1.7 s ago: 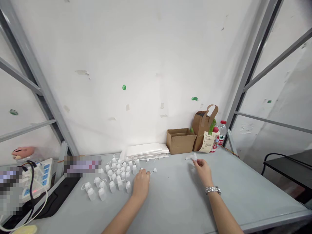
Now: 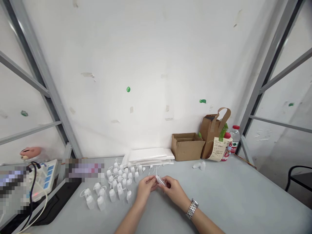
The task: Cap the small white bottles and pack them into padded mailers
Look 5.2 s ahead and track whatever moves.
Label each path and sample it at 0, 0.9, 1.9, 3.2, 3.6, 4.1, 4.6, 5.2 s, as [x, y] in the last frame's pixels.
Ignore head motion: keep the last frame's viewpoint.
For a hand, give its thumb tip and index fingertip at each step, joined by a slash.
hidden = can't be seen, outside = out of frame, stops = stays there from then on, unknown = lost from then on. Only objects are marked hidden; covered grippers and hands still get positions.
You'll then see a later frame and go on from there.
left hand: [157, 177]/[157, 177] [156, 177]/[159, 173] [155, 179]/[159, 172] [157, 178]/[161, 173] [160, 178]/[159, 175] [160, 178]/[163, 173] [158, 178]/[162, 173] [156, 180]/[161, 175]
right hand: [159, 184]/[159, 185] [160, 185]/[159, 181] [155, 184]/[157, 188] [160, 186]/[156, 193] [157, 183]/[158, 184] [159, 184]/[161, 187] [160, 185]/[161, 188] [159, 188]/[161, 190]

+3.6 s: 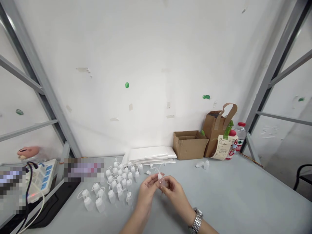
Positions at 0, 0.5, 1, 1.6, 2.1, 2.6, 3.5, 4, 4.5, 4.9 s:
thin white plastic tether: [158, 170] [154, 171] [155, 170] [153, 176] [154, 173] [155, 171] [155, 169] [157, 167] [159, 167] [161, 167]
left hand: [162, 178]/[161, 174] [162, 178]/[164, 173] [159, 178]/[164, 173] [157, 180]/[163, 175] [156, 178]/[164, 173] [157, 179]/[163, 175] [156, 179]/[161, 175] [157, 176]/[159, 176] [157, 187]/[161, 179] [154, 185]/[159, 185]
right hand: [159, 183]/[160, 184] [161, 185]/[162, 187] [162, 185]/[163, 188] [161, 188]/[163, 190] [162, 188]/[163, 188] [162, 187]/[164, 190] [160, 188]/[160, 192] [163, 183]/[159, 189] [165, 179]/[162, 184] [164, 179]/[160, 185]

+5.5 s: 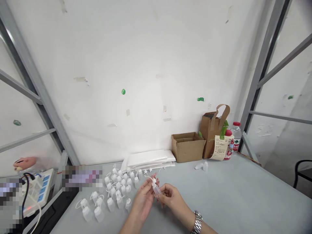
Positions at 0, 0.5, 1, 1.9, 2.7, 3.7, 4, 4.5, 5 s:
small translucent plastic bottle: [157, 190] [158, 189] [160, 189] [161, 190] [159, 188] [163, 182] [165, 178] [160, 185] [160, 186]
white nozzle cap: [154, 181] [154, 181] [156, 182] [156, 183] [156, 183] [157, 178] [158, 174] [154, 181] [154, 182]
thin white plastic tether: [149, 177] [150, 175] [153, 176] [159, 178] [155, 194] [156, 183] [152, 178] [149, 181] [148, 181]
left hand: [154, 180]/[154, 175] [152, 181]/[152, 176] [157, 181]/[155, 181] [157, 180]/[156, 181] [156, 179]/[154, 180] [157, 180]/[159, 185] [150, 176]/[149, 174] [146, 178]/[147, 173] [147, 179]/[147, 174]
right hand: [155, 195]/[159, 196] [156, 192]/[161, 194] [160, 195]/[162, 195] [162, 182]/[158, 197] [161, 185]/[162, 192] [165, 183]/[164, 183] [167, 181]/[166, 179] [162, 190]/[162, 187] [162, 190]/[161, 188]

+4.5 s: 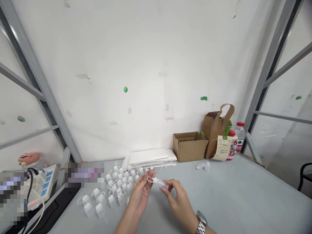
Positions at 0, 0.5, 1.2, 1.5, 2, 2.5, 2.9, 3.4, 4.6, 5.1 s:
small translucent plastic bottle: [161, 184] [161, 185] [161, 187] [161, 185] [160, 187] [147, 190] [138, 193] [145, 190] hidden outside
white nozzle cap: [155, 180] [155, 181] [154, 183] [155, 180] [155, 181] [147, 186] [138, 189] [152, 192] hidden outside
left hand: [147, 177]/[148, 172] [148, 177]/[148, 172] [152, 177]/[152, 175] [149, 172]/[153, 171] [153, 176]/[154, 174] [167, 204]/[175, 191] [166, 205]/[173, 191] [169, 202]/[177, 194] unknown
right hand: [163, 189]/[163, 186] [163, 189]/[162, 186] [164, 191]/[162, 189] [162, 188]/[162, 189] [161, 191]/[160, 189] [147, 188]/[150, 193] [141, 195]/[140, 189] [203, 166]/[212, 164] unknown

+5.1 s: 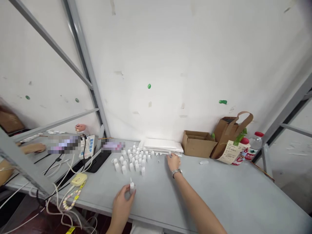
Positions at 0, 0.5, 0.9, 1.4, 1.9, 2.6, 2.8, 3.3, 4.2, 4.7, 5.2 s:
small translucent plastic bottle: [132, 189] [133, 175] [143, 170] stops
small translucent plastic bottle: hidden [172, 168] [177, 181] [178, 178] [173, 178] [170, 176] stops
white nozzle cap: [132, 184] [133, 171] [144, 167] stops
thin white plastic tether: hidden hidden [175, 182] [178, 180] [164, 165] [166, 166] [167, 168] [167, 168] [166, 165] [162, 166] [162, 172]
left hand: [134, 188]/[134, 186] [135, 176]/[133, 174] [153, 190]/[156, 178] [170, 181]/[174, 179] [166, 171]/[166, 170] [167, 169]/[168, 169] [167, 170]/[169, 169] [169, 173]/[172, 172] stops
right hand: [168, 154]/[170, 154] [171, 163]/[172, 169] [177, 178]/[173, 179] [177, 176]/[172, 177] [171, 179]/[169, 177] [170, 180]/[168, 173] [169, 181]/[168, 174] [172, 182]/[170, 174] [167, 179]/[167, 180] [170, 178]/[169, 183] [169, 178]/[169, 184]

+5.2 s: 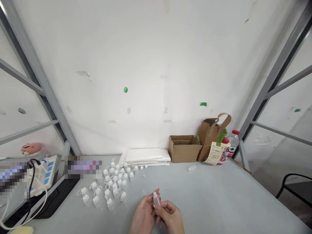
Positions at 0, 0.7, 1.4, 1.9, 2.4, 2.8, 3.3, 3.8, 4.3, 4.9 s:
thin white plastic tether: [148, 194] [146, 193] [145, 192] [145, 183] [149, 183] [146, 185] stops
left hand: [154, 195]/[159, 190] [154, 194]/[158, 195] [148, 193]/[155, 190] [150, 195]/[154, 190] [150, 196]/[156, 188] [150, 196]/[156, 190] [150, 198]/[156, 189] [149, 196]/[156, 187] stops
right hand: [156, 204]/[156, 210] [157, 204]/[154, 212] [153, 203]/[155, 205] [155, 205]/[152, 200] [154, 204]/[155, 206] [157, 204]/[155, 207] [157, 204]/[154, 206] stops

